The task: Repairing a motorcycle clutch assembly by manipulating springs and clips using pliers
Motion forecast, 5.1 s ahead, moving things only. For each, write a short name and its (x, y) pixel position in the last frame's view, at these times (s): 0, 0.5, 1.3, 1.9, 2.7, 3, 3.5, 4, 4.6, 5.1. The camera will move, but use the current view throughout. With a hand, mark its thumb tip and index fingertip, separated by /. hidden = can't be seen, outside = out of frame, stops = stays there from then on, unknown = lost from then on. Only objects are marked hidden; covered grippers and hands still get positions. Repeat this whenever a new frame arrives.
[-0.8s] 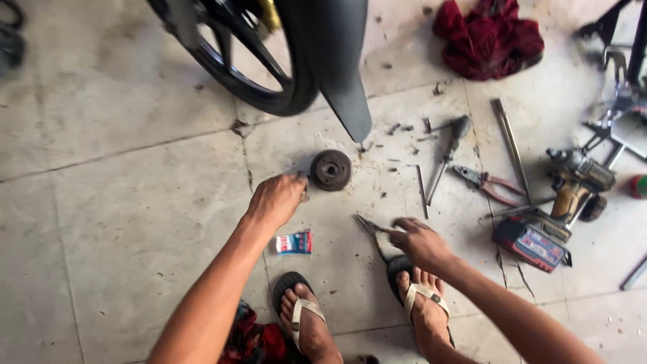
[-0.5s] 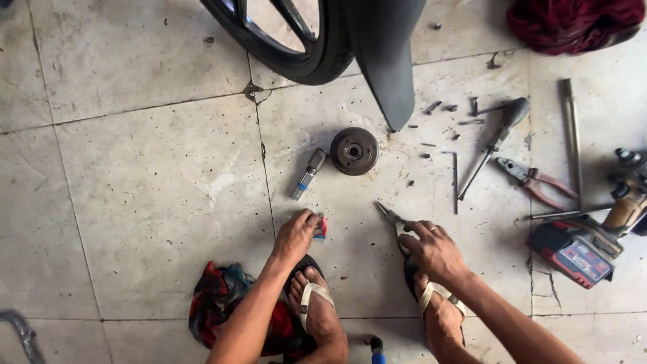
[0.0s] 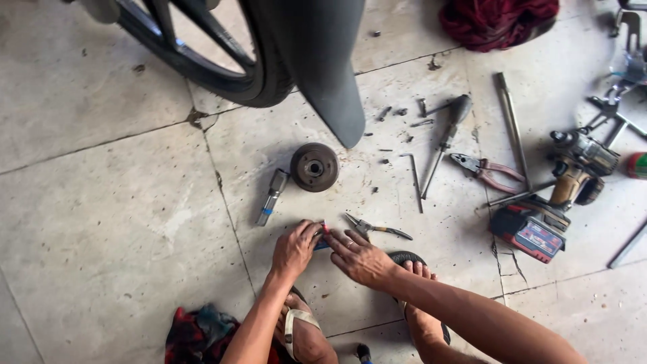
round brown clutch drum: (314, 167) (314, 167) (314, 167) (323, 167) (323, 225) (344, 213) (338, 253) (339, 233) (351, 206) (376, 202)
small red and blue parts packet: (320, 237) (324, 238) (392, 237) (457, 234) (487, 249) (489, 243) (492, 248) (492, 248) (492, 248) (480, 260)
black-handled snap ring pliers: (368, 229) (368, 229) (390, 211) (454, 242) (500, 256) (519, 260) stops
cordless impact wrench: (566, 192) (566, 192) (566, 192) (566, 192) (566, 192) (566, 192) (566, 192) (640, 204) (621, 206) (614, 211)
left hand: (320, 236)/(320, 230) (308, 240)/(319, 228) (299, 188)/(308, 184) (332, 193)/(317, 144) (329, 251)/(315, 196) (348, 237)/(325, 184) (290, 252)/(311, 237) (305, 227)/(310, 232) (321, 229)/(309, 184) (322, 225)/(314, 177)
right hand: (338, 255)/(337, 254) (346, 255)/(345, 254) (394, 244)/(386, 237) (455, 256)/(451, 251) (398, 270)/(406, 259) (400, 274)/(403, 260) (392, 273)/(395, 265) (391, 275)/(389, 261) (539, 238)/(536, 234) (465, 270)/(469, 257)

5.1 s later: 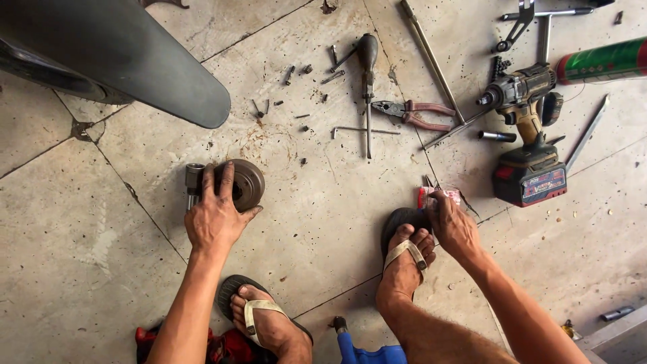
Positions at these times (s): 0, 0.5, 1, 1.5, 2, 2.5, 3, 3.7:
round brown clutch drum: (241, 185) (194, 197) stops
small red and blue parts packet: (438, 198) (453, 182) (445, 181) (464, 182) stops
red-handled combination pliers: (409, 112) (409, 112) (409, 112) (409, 112) (399, 91) (421, 90) (442, 73) (453, 101)
black-handled screwdriver: (368, 89) (368, 89) (368, 89) (368, 89) (368, 89) (378, 78) (418, 82) (437, 91)
long T-handle socket wrench: (433, 63) (433, 63) (433, 63) (433, 63) (433, 63) (424, 58) (444, 65) (466, 74)
left hand: (256, 208)/(230, 161) (221, 212)/(210, 206) (226, 237)/(223, 222) (244, 211)/(243, 212) (224, 240)/(212, 241) (238, 267)/(222, 265) (189, 282)/(179, 283) (140, 226)/(81, 231)
right hand: (430, 210)/(432, 195) (448, 176)/(460, 165) (460, 176)/(461, 167) (405, 143)/(408, 135) (389, 110)/(396, 104) (376, 89)/(373, 83) (414, 103)/(410, 91) (365, 154)/(363, 150)

